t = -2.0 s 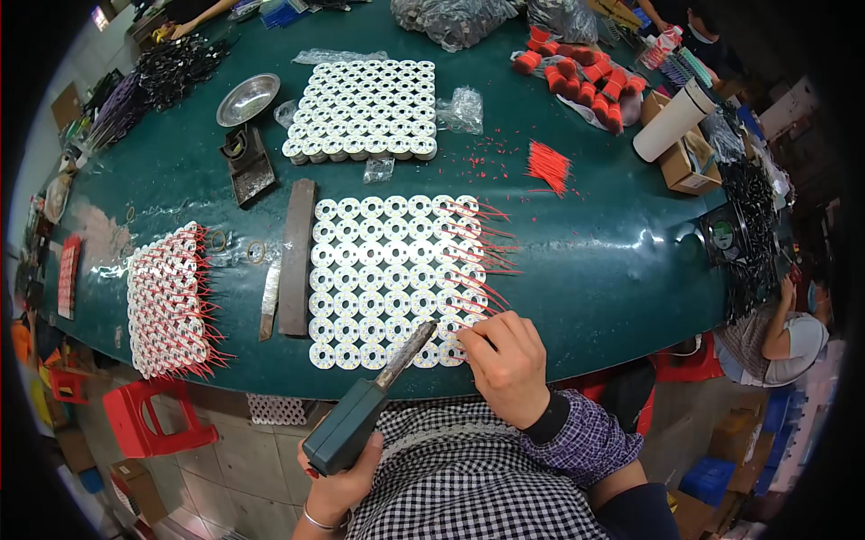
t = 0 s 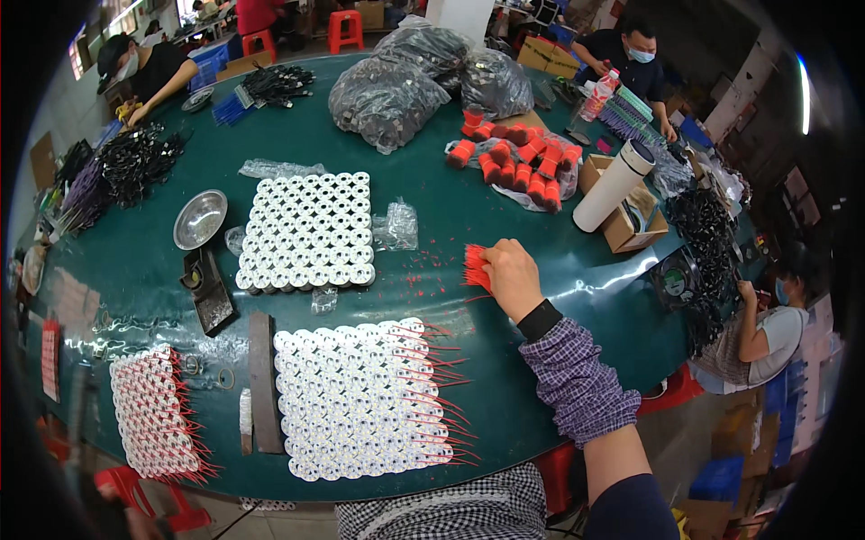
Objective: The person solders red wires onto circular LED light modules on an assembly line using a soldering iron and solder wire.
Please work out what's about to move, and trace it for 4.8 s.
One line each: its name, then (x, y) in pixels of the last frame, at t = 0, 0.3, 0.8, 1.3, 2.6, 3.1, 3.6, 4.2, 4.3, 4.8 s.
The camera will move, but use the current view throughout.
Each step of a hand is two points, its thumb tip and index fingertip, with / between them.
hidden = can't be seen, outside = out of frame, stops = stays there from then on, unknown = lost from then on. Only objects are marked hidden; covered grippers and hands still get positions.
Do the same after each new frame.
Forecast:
dark green soldering gun: (84, 479) (171, 451) (170, 466) (226, 445) (326, 384) (319, 384) (310, 392) (322, 393) (322, 394) (301, 406)
left hand: (138, 486)/(111, 471) (202, 486)/(170, 464) (204, 498)/(172, 476) (254, 482)/(214, 449) (333, 417)/(324, 409) (328, 419)/(318, 407) (321, 425)/(307, 413) (327, 428)/(318, 419) (328, 427)/(318, 420) (317, 440)/(304, 426)
right hand: (488, 266)/(486, 261) (494, 265)/(493, 262) (494, 264)/(493, 263) (459, 311)/(460, 310) (405, 353)/(393, 334) (402, 353)/(393, 334) (396, 358)/(385, 338) stops

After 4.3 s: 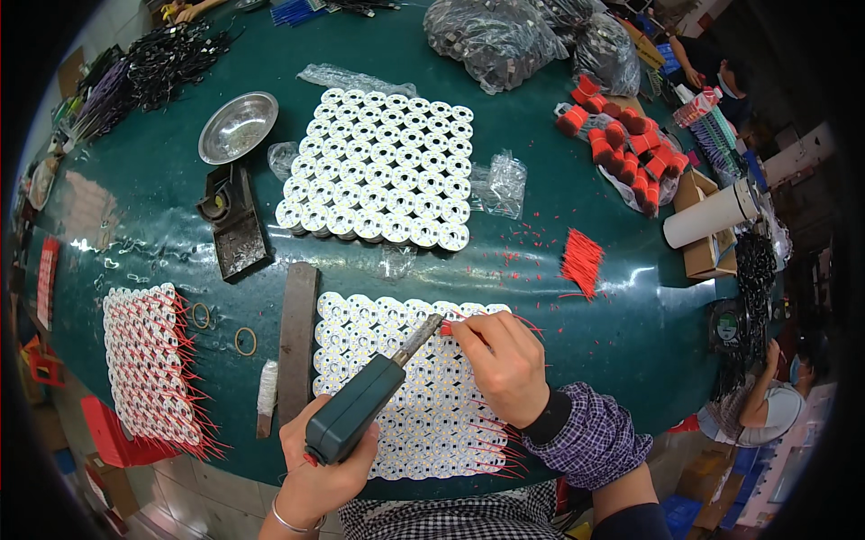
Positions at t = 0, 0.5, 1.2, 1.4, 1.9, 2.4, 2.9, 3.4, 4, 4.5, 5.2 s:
dark green soldering gun: (373, 383) (343, 395) (377, 402) (379, 402) (352, 411) (369, 414) (351, 419) (366, 426) (377, 429) (349, 439) (367, 436)
small bunch of red wires: (449, 329) (452, 339) (458, 346) (458, 347) (453, 354) (448, 354) (448, 354) (457, 370) (456, 372) (457, 373) (447, 380)
left hand: (375, 427)/(364, 415) (360, 440)/(344, 421) (381, 446)/(370, 429) (382, 445)/(371, 431) (365, 452)/(349, 428) (374, 453)/(363, 438) (365, 457)/(351, 434) (374, 465)/(361, 442) (378, 469)/(369, 457) (363, 475)/(343, 447) (372, 474)/(362, 457)
right hand: (467, 348)/(462, 325) (469, 356)/(466, 334) (476, 367)/(471, 345) (475, 366)/(470, 344) (472, 372)/(470, 350) (466, 373)/(462, 352) (464, 371)/(461, 352) (476, 389)/(471, 368) (475, 390)/(471, 369) (475, 392)/(472, 372) (464, 395)/(462, 378)

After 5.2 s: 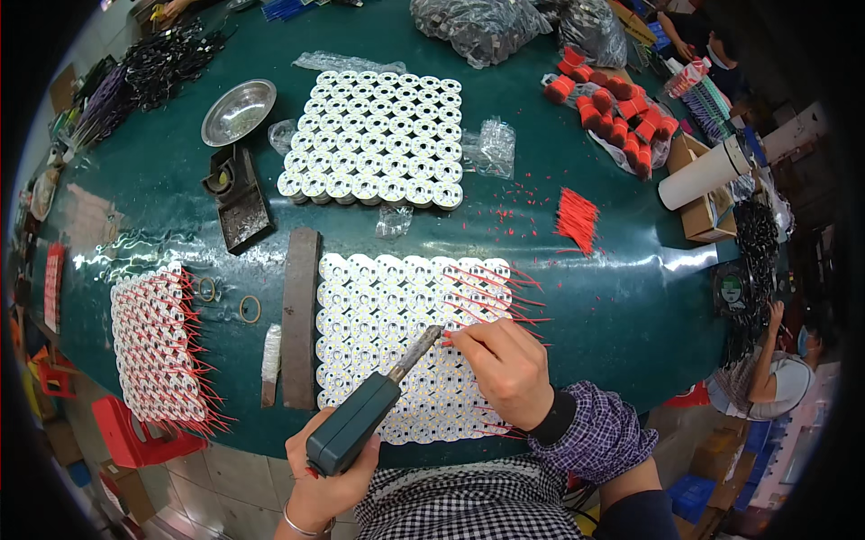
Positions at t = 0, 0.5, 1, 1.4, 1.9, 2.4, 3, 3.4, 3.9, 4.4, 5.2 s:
dark green soldering gun: (370, 398) (359, 404) (362, 412) (377, 413) (369, 416) (361, 420) (380, 415) (354, 423) (366, 422) (367, 425) (377, 437)
small bunch of red wires: (449, 339) (447, 338) (459, 357) (456, 354) (455, 353) (458, 356) (456, 354) (458, 359) (450, 364) (447, 361) (459, 378)
left hand: (376, 438)/(365, 421) (369, 444)/(358, 428) (370, 450)/(356, 427) (381, 452)/(372, 437) (379, 453)/(369, 438) (371, 457)/(356, 437) (384, 453)/(376, 439) (367, 457)/(352, 438) (373, 460)/(361, 444) (375, 462)/(363, 446) (383, 472)/(374, 457)
right hand: (467, 354)/(463, 335) (467, 353)/(463, 335) (477, 372)/(474, 353) (475, 373)/(470, 351) (473, 369)/(470, 351) (477, 372)/(472, 353) (476, 370)/(471, 351) (475, 373)/(471, 354) (469, 374)/(460, 362) (470, 374)/(460, 361) (477, 392)/(474, 378)

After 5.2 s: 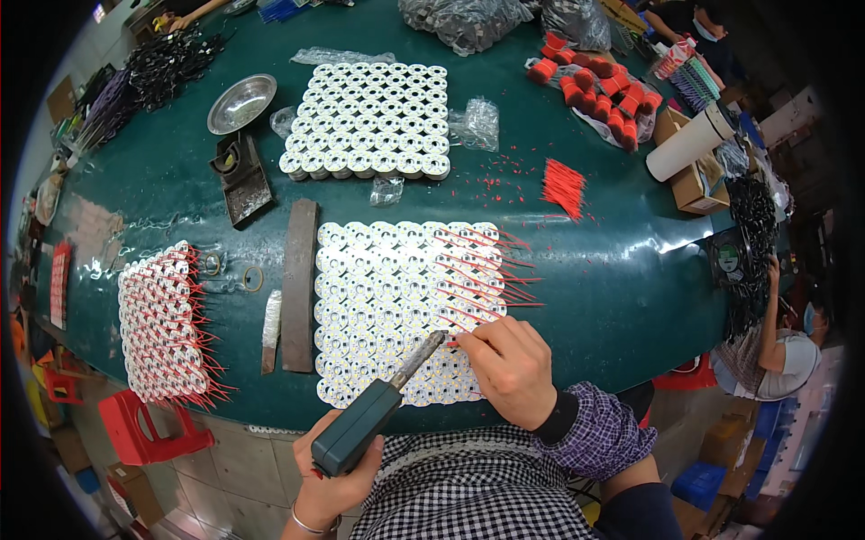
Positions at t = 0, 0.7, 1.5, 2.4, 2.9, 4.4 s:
dark green soldering gun: (373, 402) (370, 404) (359, 409) (355, 417) (368, 423) (362, 428)
small bunch of red wires: (454, 342) (453, 340) (447, 347) (446, 346) (460, 363) (452, 370)
left hand: (380, 439)/(370, 423) (378, 440)/(368, 427) (369, 446)/(355, 429) (369, 451)/(357, 438) (379, 459)/(365, 445) (375, 463)/(361, 446)
right hand: (473, 356)/(468, 340) (474, 353)/(467, 338) (464, 353)/(457, 348) (462, 356)/(457, 348) (479, 376)/(470, 368) (470, 379)/(463, 373)

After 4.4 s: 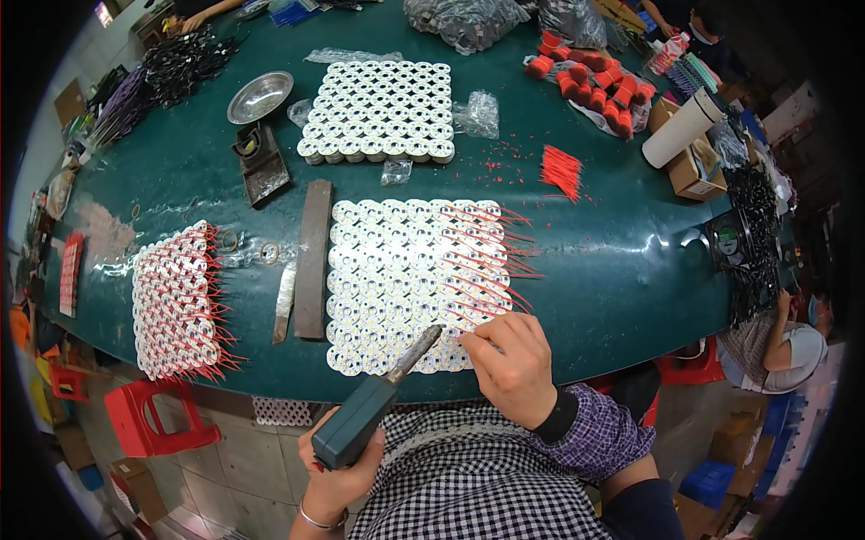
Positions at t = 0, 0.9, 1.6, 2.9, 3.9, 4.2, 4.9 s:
dark green soldering gun: (370, 398) (372, 402) (350, 406) (309, 364) (335, 309) (309, 360) (335, 388)
left hand: (382, 435)/(368, 416) (381, 439)/(371, 423) (371, 442)/(355, 426) (337, 403)/(309, 375) (358, 356)/(338, 328) (339, 395)/(317, 371) (357, 427)/(331, 401)
right hand: (476, 349)/(469, 342) (478, 349)/(468, 339) (478, 349)/(469, 338) (561, 186)/(558, 184) (548, 238)/(550, 239) (571, 256)/(569, 256) (592, 268)/(591, 268)

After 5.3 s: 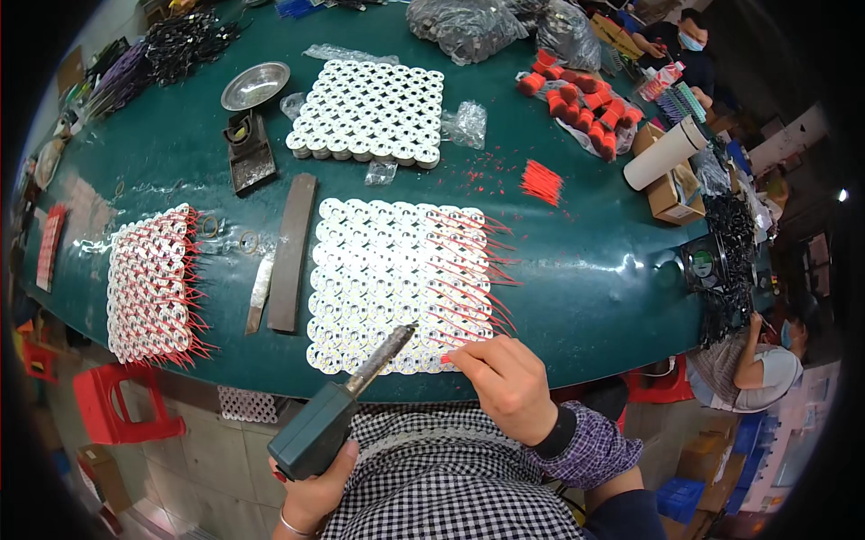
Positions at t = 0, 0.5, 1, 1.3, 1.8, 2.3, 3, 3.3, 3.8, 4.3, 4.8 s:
dark green soldering gun: (331, 404) (359, 418) (365, 418) (360, 422) (350, 429) (359, 430) (332, 437) (343, 430) (348, 430) (332, 436) (339, 436)
small bunch of red wires: (447, 358) (441, 361) (440, 362) (440, 361) (439, 368) (434, 369) (428, 371) (418, 362) (417, 360) (410, 367) (407, 369)
left hand: (351, 445)/(334, 425) (371, 453)/(360, 439) (372, 455)/(363, 446) (369, 457)/(361, 447) (363, 462)/(354, 447) (367, 465)/(356, 452) (350, 467)/(336, 448) (353, 463)/(344, 447) (354, 463)/(346, 456) (345, 469)/(334, 451) (349, 471)/(339, 457)
right hand: (469, 377)/(457, 358) (458, 378)/(453, 359) (459, 380)/(454, 359) (459, 379)/(452, 359) (459, 388)/(453, 364) (456, 389)/(448, 364) (450, 388)/(442, 363) (439, 379)/(430, 356) (439, 379)/(427, 356) (432, 385)/(422, 362) (429, 385)/(417, 365)

